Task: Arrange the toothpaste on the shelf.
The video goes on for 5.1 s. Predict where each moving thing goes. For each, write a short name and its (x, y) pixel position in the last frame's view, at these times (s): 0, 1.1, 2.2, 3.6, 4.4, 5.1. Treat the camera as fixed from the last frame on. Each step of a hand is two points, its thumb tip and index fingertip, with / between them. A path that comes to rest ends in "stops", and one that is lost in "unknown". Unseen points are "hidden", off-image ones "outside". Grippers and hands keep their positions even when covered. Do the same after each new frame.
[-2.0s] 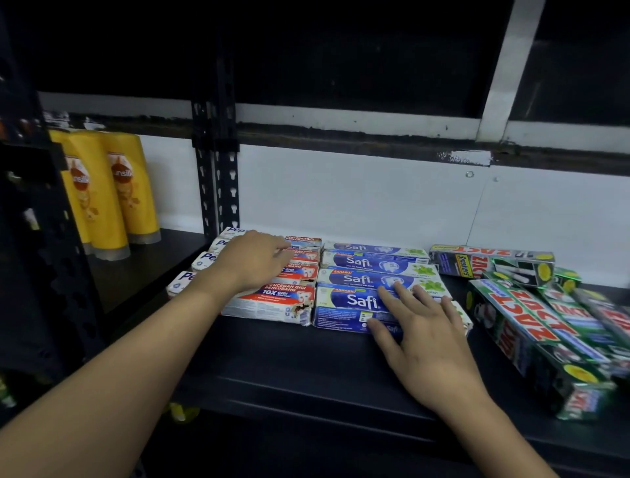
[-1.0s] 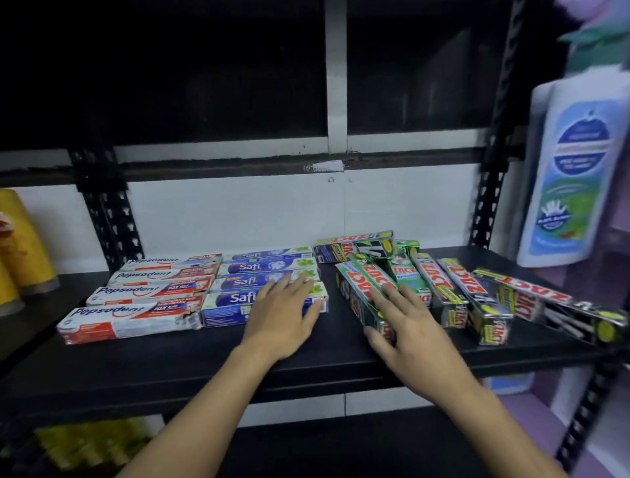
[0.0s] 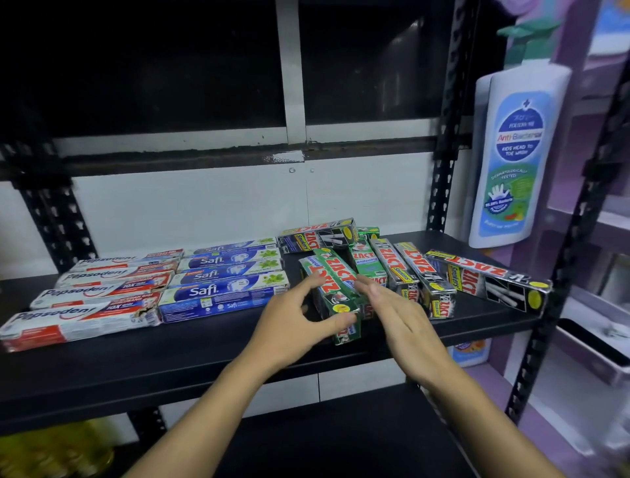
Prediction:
green Zact toothpaste box: (326, 294) (311, 273) (355, 215) (439, 236) (425, 241) (425, 241)
green Zact toothpaste box: (343, 277) (353, 268) (414, 216) (456, 238) stops
green Zact toothpaste box: (367, 263) (367, 263) (367, 263) (367, 263) (377, 273) (355, 281)
left hand: (354, 320)/(332, 276) (332, 301)/(323, 266) (365, 243)/(353, 211) (447, 232)/(438, 219) (388, 252)/(381, 242) (367, 296)/(362, 276)
right hand: (370, 286)/(353, 276) (362, 286)/(364, 258) (433, 236)/(438, 208) (480, 272)/(469, 261) (455, 258)/(447, 244) (396, 292)/(393, 275)

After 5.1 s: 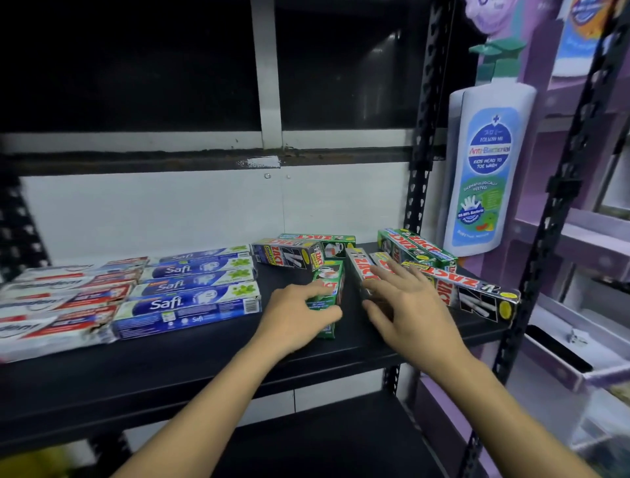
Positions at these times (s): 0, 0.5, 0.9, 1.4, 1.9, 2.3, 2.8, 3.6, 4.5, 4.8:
green Zact toothpaste box: (327, 294) (320, 308) (346, 302) (400, 223) (413, 237) (406, 235) stops
black and silver Zact toothpaste box: (287, 253) (287, 253) (287, 253) (287, 253) (287, 253) (287, 253) (291, 266) (384, 260) stops
left hand: (339, 310)/(335, 287) (325, 312)/(319, 291) (319, 307)/(332, 287) (329, 315)/(326, 291) (330, 317)/(326, 303) (278, 291)/(276, 268) (264, 298)/(245, 268) (264, 306)/(246, 274) (231, 300)/(221, 275) (232, 298)/(221, 274)
right hand: (369, 305)/(366, 287) (317, 356)/(324, 312) (332, 334)/(354, 289) (398, 226)/(422, 205) (410, 259)/(434, 238) (344, 242)/(350, 226) (296, 276)/(296, 254) (386, 279)/(393, 254) (294, 251)/(301, 240) (297, 244)/(303, 236)

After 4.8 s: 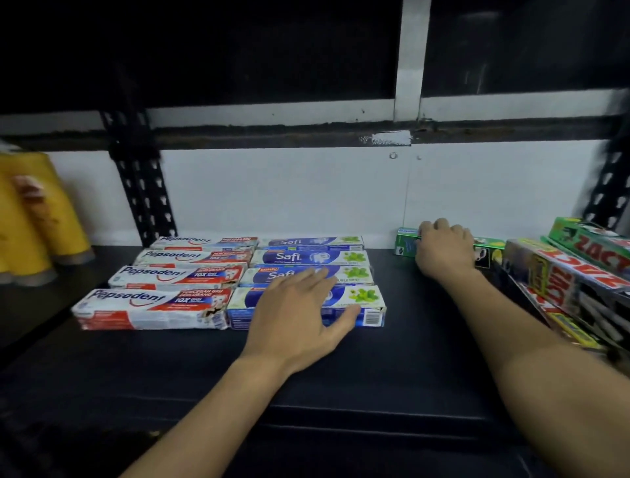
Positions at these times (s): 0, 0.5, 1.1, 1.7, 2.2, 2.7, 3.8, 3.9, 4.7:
green Zact toothpaste box: (596, 246) (596, 246) (596, 246) (596, 246) (596, 246) (596, 246) (596, 246) (596, 246) (619, 241)
green Zact toothpaste box: (451, 248) (422, 245) (419, 249) stops
left hand: (356, 307)/(338, 271) (355, 307)/(338, 272) (356, 306)/(337, 275) (355, 305)/(337, 275) (355, 306)/(336, 277) (354, 306)/(336, 279) (515, 347)/(483, 298) (530, 367)/(492, 322) (528, 371)/(490, 331)
right hand: (421, 243)/(429, 234) (409, 234)/(406, 234) (401, 250)/(405, 234) (399, 251)/(396, 228) (391, 254)/(398, 229) (385, 285)/(380, 268) outside outside outside

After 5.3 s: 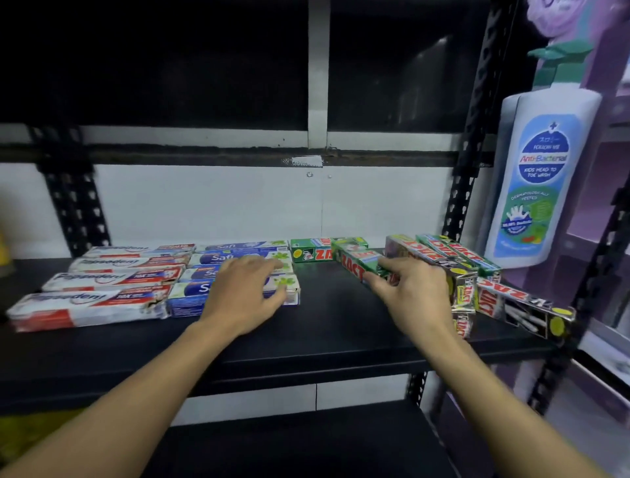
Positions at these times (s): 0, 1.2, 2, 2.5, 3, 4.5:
green Zact toothpaste box: (362, 262) (347, 276) (340, 262) (336, 260) stops
left hand: (285, 287)/(280, 266) (274, 293)/(261, 277) (276, 292)/(263, 272) (276, 293)/(261, 265) (276, 293)/(262, 269) (275, 295)/(260, 273)
right hand: (366, 273)/(379, 264) (326, 283)/(336, 278) (328, 266)/(322, 250) (325, 263)/(328, 247) (323, 267)/(324, 250) (326, 269)/(332, 242)

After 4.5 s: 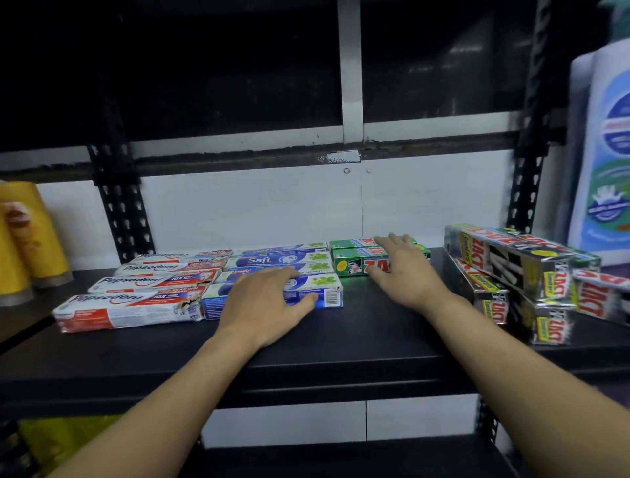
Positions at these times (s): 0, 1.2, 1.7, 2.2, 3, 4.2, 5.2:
green Zact toothpaste box: hidden hidden (557, 244) (559, 245) (516, 222) (401, 335) (372, 285)
black and silver Zact toothpaste box: (507, 259) (491, 239) (477, 236) stops
left hand: (315, 292)/(298, 271) (439, 308)/(418, 289) (438, 308)/(418, 289) (439, 307)/(418, 289) (394, 274)/(376, 248) (349, 337)/(331, 313) (362, 236)/(323, 184)
right hand: (371, 265)/(376, 236) (511, 237)/(516, 216) (553, 230)/(545, 225) (572, 254)/(571, 248) (593, 240)/(584, 212) (491, 287)/(479, 305) (397, 311)/(398, 249)

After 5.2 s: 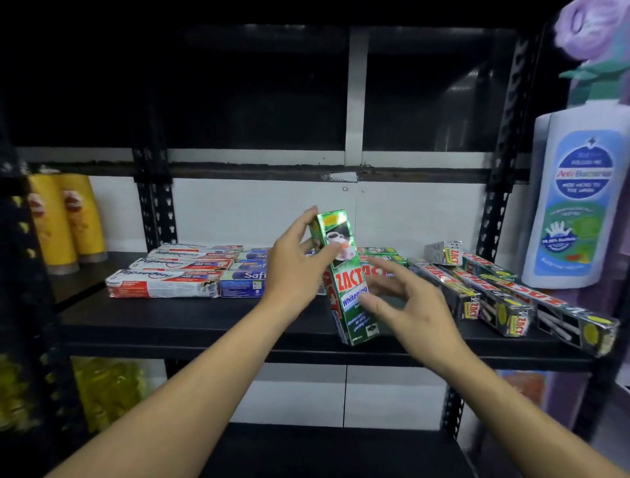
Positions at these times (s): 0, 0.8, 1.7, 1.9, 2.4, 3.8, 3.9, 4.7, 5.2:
green Zact toothpaste box: (345, 278) (392, 281) (372, 288) (369, 279) (362, 275) stops
left hand: (342, 244)/(320, 205) (372, 321)/(374, 274) (286, 283)/(289, 268) (284, 282)/(291, 270) (289, 260)/(293, 255) (297, 263)/(293, 264) (296, 264)/(293, 265) (321, 254)/(334, 258) (329, 258)/(333, 263)
right hand: (361, 297)/(367, 255) (435, 247)/(426, 246) (389, 290)/(392, 282) (387, 285)/(380, 274) (366, 277)/(371, 261) (368, 278)/(376, 270) (368, 277)/(376, 269) (363, 278)/(374, 266) (367, 275)/(370, 257)

